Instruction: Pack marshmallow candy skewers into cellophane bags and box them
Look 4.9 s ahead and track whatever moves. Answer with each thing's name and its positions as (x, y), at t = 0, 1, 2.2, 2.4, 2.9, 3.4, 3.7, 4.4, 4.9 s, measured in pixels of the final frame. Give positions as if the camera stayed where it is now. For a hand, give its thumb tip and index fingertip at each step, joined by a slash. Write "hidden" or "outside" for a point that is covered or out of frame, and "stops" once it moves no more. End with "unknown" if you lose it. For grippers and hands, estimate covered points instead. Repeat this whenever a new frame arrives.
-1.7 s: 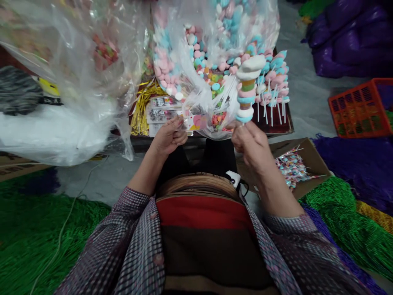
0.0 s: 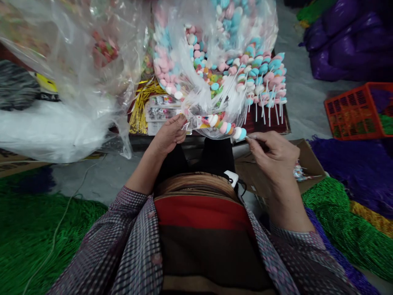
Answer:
marshmallow candy skewer: (227, 128) (223, 132) (249, 93) (220, 93) (212, 106) (220, 106) (240, 104) (223, 134) (231, 141)
printed cellophane bag: (190, 121) (188, 125) (195, 124) (198, 128) (202, 135) (204, 134) (189, 122) (188, 121) (191, 128)
left hand: (189, 114)/(180, 124) (184, 115)/(175, 124) (189, 114)/(180, 126) (191, 122)/(184, 132) (201, 132)/(194, 138) (198, 121)/(190, 136) (182, 112)/(179, 130) (178, 105)/(176, 127) (186, 114)/(180, 128)
right hand: (250, 137)/(245, 138) (242, 138)/(239, 138) (237, 125)/(234, 121) (219, 125)/(217, 120) (199, 135)/(199, 129) (209, 127)/(210, 137) (243, 129)/(240, 133) (245, 149)/(240, 147) (258, 146)/(250, 142)

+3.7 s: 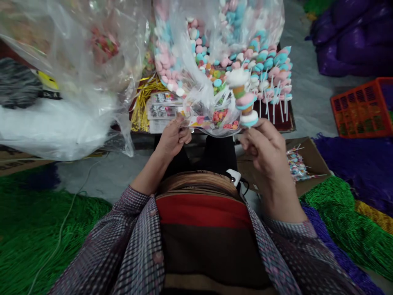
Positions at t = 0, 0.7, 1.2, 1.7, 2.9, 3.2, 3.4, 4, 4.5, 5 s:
marshmallow candy skewer: (244, 100) (226, 132) (233, 138) (231, 136) (203, 135) (202, 136) (201, 134) (198, 135) (199, 133) (203, 131)
printed cellophane bag: (190, 120) (189, 119) (193, 126) (192, 123) (212, 126) (212, 128) (210, 131) (207, 132) (210, 128) (208, 115)
left hand: (183, 109)/(180, 127) (180, 102)/(177, 124) (187, 111)/(181, 126) (188, 112)/(182, 125) (207, 111)/(201, 125) (207, 112)/(202, 125) (202, 104)/(199, 124) (193, 95)/(199, 123) (213, 114)/(198, 123) (182, 98)/(197, 113)
right hand: (247, 126)/(243, 130) (247, 146)/(242, 144) (262, 144)/(254, 139) (256, 145)/(251, 142) (215, 153)/(209, 149) (207, 153)/(201, 151) (203, 152)/(198, 152) (201, 149)/(197, 154) (202, 148)/(198, 151) (205, 146)/(201, 150)

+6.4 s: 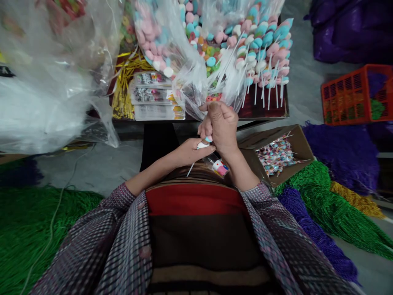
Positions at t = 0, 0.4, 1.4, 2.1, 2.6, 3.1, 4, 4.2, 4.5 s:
marshmallow candy skewer: (208, 139) (207, 132) (204, 126) (203, 123) (197, 117) (174, 96) (258, 57) (236, 55) (233, 52)
printed cellophane bag: (213, 161) (210, 162) (210, 152) (209, 151) (209, 144) (200, 105) (196, 109) (198, 113) (195, 112)
left hand: (217, 150)/(207, 153) (217, 148)/(203, 152) (213, 141)/(200, 144) (213, 141)/(199, 143) (212, 130)/(196, 136) (195, 103)/(188, 112) (192, 108)/(183, 119) (199, 114)/(190, 121) (194, 113)/(187, 123)
right hand: (215, 99)/(194, 107) (239, 80)/(204, 80) (217, 97)/(203, 98) (231, 96)/(201, 98) (224, 104)/(208, 89) (197, 125)/(192, 129) (233, 115)/(229, 115) (214, 106)/(210, 107) (214, 103)/(211, 104)

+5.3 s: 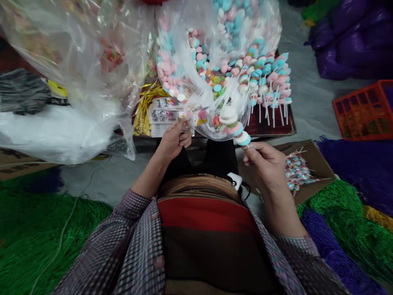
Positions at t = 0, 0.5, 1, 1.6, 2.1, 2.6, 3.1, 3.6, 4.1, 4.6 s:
marshmallow candy skewer: (235, 129) (240, 95) (225, 98) (278, 84) (295, 89) (273, 89) (233, 130) (234, 138) (233, 136) (222, 143)
printed cellophane bag: (192, 116) (207, 125) (206, 132) (196, 124) (204, 133) (204, 130) (195, 125) (197, 129) (197, 128) (199, 137)
left hand: (186, 113)/(186, 127) (199, 129)/(196, 135) (205, 132)/(199, 138) (191, 119)/(186, 138) (199, 130)/(193, 139) (197, 126)/(191, 137) (191, 119)/(185, 138) (196, 124)/(187, 136) (198, 122)/(188, 134) (204, 130)/(193, 139)
right hand: (247, 148)/(245, 148) (240, 124)/(234, 130) (226, 126)/(227, 139) (259, 132)/(247, 133) (241, 128)/(231, 125) (239, 132)/(229, 128) (252, 150)/(244, 145) (260, 151)/(251, 146) (257, 147)/(254, 148) (247, 145)/(246, 147)

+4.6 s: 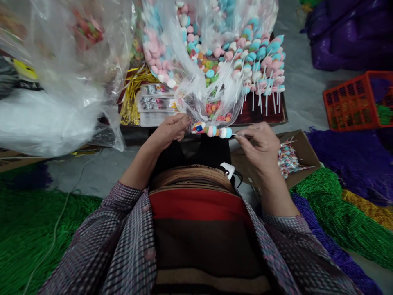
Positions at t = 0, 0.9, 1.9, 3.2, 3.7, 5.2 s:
marshmallow candy skewer: (214, 131) (210, 118) (223, 98) (194, 87) (187, 96) (204, 60)
printed cellophane bag: (189, 125) hidden outside (166, 11) (157, 44) (200, 43)
right hand: (239, 133)/(238, 134) (223, 130)/(226, 131) (235, 115)/(226, 124) (210, 119)/(203, 121) (203, 126)/(198, 127) (215, 115)/(206, 126)

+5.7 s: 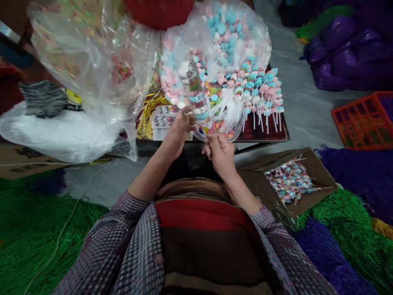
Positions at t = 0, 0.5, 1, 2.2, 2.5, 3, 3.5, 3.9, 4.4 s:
marshmallow candy skewer: (199, 102) (192, 108) (210, 131) (131, 106) (132, 107) (142, 105) (162, 103) (182, 109) (184, 108)
printed cellophane bag: (197, 93) (190, 103) (210, 124) (128, 100) (129, 100) (140, 99) (162, 97) (183, 103) (184, 102)
gold twist tie: hidden hidden hidden hidden (162, 100) (150, 98) (159, 117) (179, 125) (183, 123)
left hand: (188, 110)/(197, 115) (212, 119)/(213, 111) (211, 148)/(208, 163) (138, 115)/(143, 125) (138, 115)/(143, 124) (146, 115)/(150, 123) (164, 115)/(164, 126) (178, 117)/(177, 134) (176, 112)/(180, 131)
right hand: (209, 134)/(204, 143) (203, 136)/(199, 142) (208, 126)/(194, 120) (161, 102)/(164, 102) (161, 99)/(165, 102) (150, 103)/(158, 107) (168, 123)/(168, 125) (178, 123)/(186, 128) (181, 123)/(184, 128)

